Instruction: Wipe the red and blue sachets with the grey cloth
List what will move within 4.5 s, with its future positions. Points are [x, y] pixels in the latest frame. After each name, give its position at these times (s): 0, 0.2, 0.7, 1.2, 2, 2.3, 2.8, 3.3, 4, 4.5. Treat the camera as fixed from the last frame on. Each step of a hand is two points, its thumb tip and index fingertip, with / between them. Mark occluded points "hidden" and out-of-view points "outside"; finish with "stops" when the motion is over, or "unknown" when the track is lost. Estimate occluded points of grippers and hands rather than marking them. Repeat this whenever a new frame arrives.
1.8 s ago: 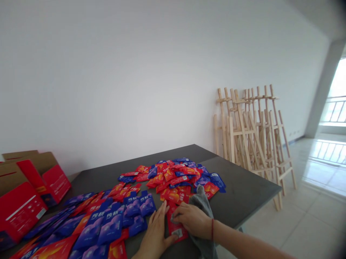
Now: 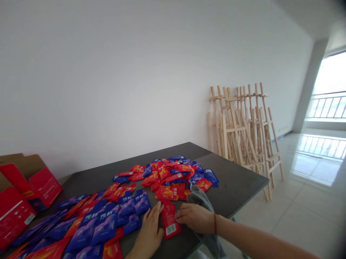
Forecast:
grey cloth: [205, 216] [200, 216] [191, 209] [197, 212] [208, 215] [208, 210] [208, 208] [207, 207] [208, 208] [208, 210]
red sachet: [170, 220] [171, 220] [167, 222] [171, 218] [173, 217] [178, 219] [157, 208] [108, 214] [113, 213] [113, 213]
red sachet: [168, 193] [168, 193] [168, 193] [168, 193] [168, 193] [168, 193] [168, 193] [168, 193] [169, 202] [173, 216]
left hand: [157, 232]/[163, 205] [157, 233]/[163, 205] [155, 232]/[161, 205] [156, 232]/[162, 206] [168, 227]/[165, 207] [182, 230]/[177, 207] [147, 221]/[160, 207] [121, 217]/[118, 214] [161, 212]/[164, 194] [173, 236]/[174, 215]
right hand: [182, 225]/[176, 227] [173, 216]/[171, 218] [166, 234]/[167, 234] [172, 218]/[170, 218] [186, 218]/[179, 221] [186, 208]/[181, 209] [186, 209]/[180, 209] [186, 210]/[180, 210] [187, 210]/[180, 210] [186, 207]/[179, 207]

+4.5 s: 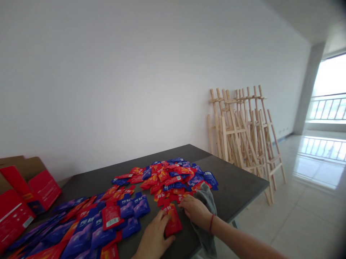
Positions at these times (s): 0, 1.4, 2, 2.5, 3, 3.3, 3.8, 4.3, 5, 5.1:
grey cloth: [207, 214] [196, 215] [200, 216] [205, 215] [200, 216] [190, 213] [195, 213] [191, 216] [203, 215] [203, 214]
left hand: [171, 241]/[173, 219] [171, 233]/[163, 201] [172, 232]/[163, 202] [172, 232]/[163, 201] [170, 232]/[162, 201] [171, 232]/[164, 202] [171, 233]/[165, 204] stops
right hand: [185, 211]/[177, 211] [174, 229]/[168, 233] [176, 216]/[171, 215] [181, 220]/[176, 221] [177, 212]/[175, 214] [170, 205]/[170, 207] [170, 220]/[167, 221] [166, 216]/[166, 216] [182, 225]/[173, 229] [181, 224]/[173, 227]

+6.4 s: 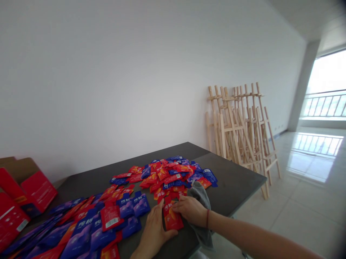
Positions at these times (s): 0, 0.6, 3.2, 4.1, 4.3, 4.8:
grey cloth: [202, 211] [197, 212] hidden [190, 210] [190, 209] [201, 210]
left hand: [172, 232]/[164, 201] [171, 232]/[164, 201] [172, 235]/[163, 198] [167, 236]/[162, 199] stops

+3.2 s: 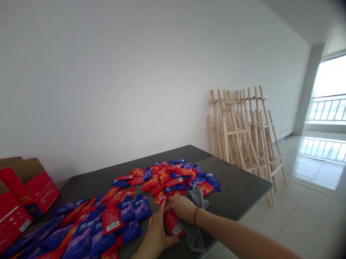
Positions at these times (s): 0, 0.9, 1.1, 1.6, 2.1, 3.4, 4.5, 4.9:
grey cloth: hidden [192, 215] [192, 214] [203, 215] [195, 216] [201, 215] [195, 213] [206, 214]
left hand: [173, 241]/[165, 202] [168, 242]/[164, 203] [167, 242]/[162, 203] [167, 242]/[164, 204] [167, 242]/[163, 202] [166, 242]/[164, 204] [165, 242]/[165, 205] [173, 242]/[173, 212]

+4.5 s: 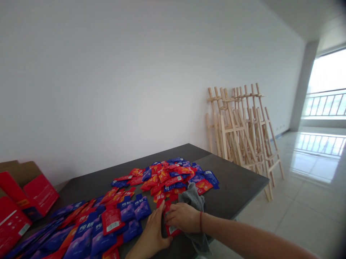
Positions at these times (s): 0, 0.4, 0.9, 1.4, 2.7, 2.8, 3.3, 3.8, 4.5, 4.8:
grey cloth: [195, 211] [206, 212] [205, 212] [206, 211] [207, 212] [206, 212] [203, 211] [204, 216] [199, 214] [204, 215]
red sachet: [171, 221] [173, 220] [150, 222] [99, 223] [96, 226] stops
red sachet: [159, 197] [159, 197] [159, 197] [159, 197] [168, 205] [168, 206] [171, 214] [178, 226] [175, 225] [176, 223]
left hand: [166, 240]/[165, 204] [174, 239]/[174, 210] [149, 221]/[161, 203] [113, 223]/[116, 222] [167, 214]/[167, 208] [167, 213]/[168, 204] [171, 224]/[167, 202] [174, 232]/[171, 207] [175, 237]/[169, 204] [176, 239]/[169, 203]
right hand: [171, 227]/[167, 227] [185, 210]/[179, 211] [183, 209]/[177, 209] [183, 210]/[177, 210] [184, 207]/[177, 206] [184, 207]/[178, 206] [181, 225]/[174, 228] [180, 216]/[173, 216] [176, 236]/[173, 234] [181, 230]/[176, 231]

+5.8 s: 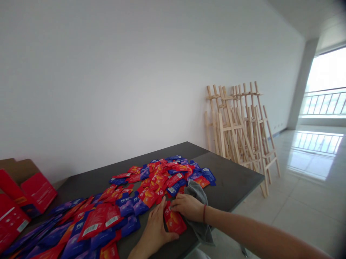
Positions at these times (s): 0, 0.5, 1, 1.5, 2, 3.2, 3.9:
grey cloth: [200, 209] [202, 212] [199, 211] [197, 212] [198, 211] [197, 210] [189, 208]
red sachet: [175, 219] [175, 219] [175, 219] [172, 217] [174, 218] [166, 214] [169, 218]
left hand: [174, 237]/[166, 199] [174, 237]/[165, 199] [174, 237]/[166, 200] [175, 240]/[168, 201] [175, 239]/[167, 201] [161, 218]/[161, 209] [167, 227]/[161, 199]
right hand: [175, 213]/[171, 214] [178, 218]/[174, 216] [175, 209]/[172, 209] [179, 238]/[174, 238] [176, 208]/[172, 209] [177, 205]/[171, 206] [168, 203]/[166, 205]

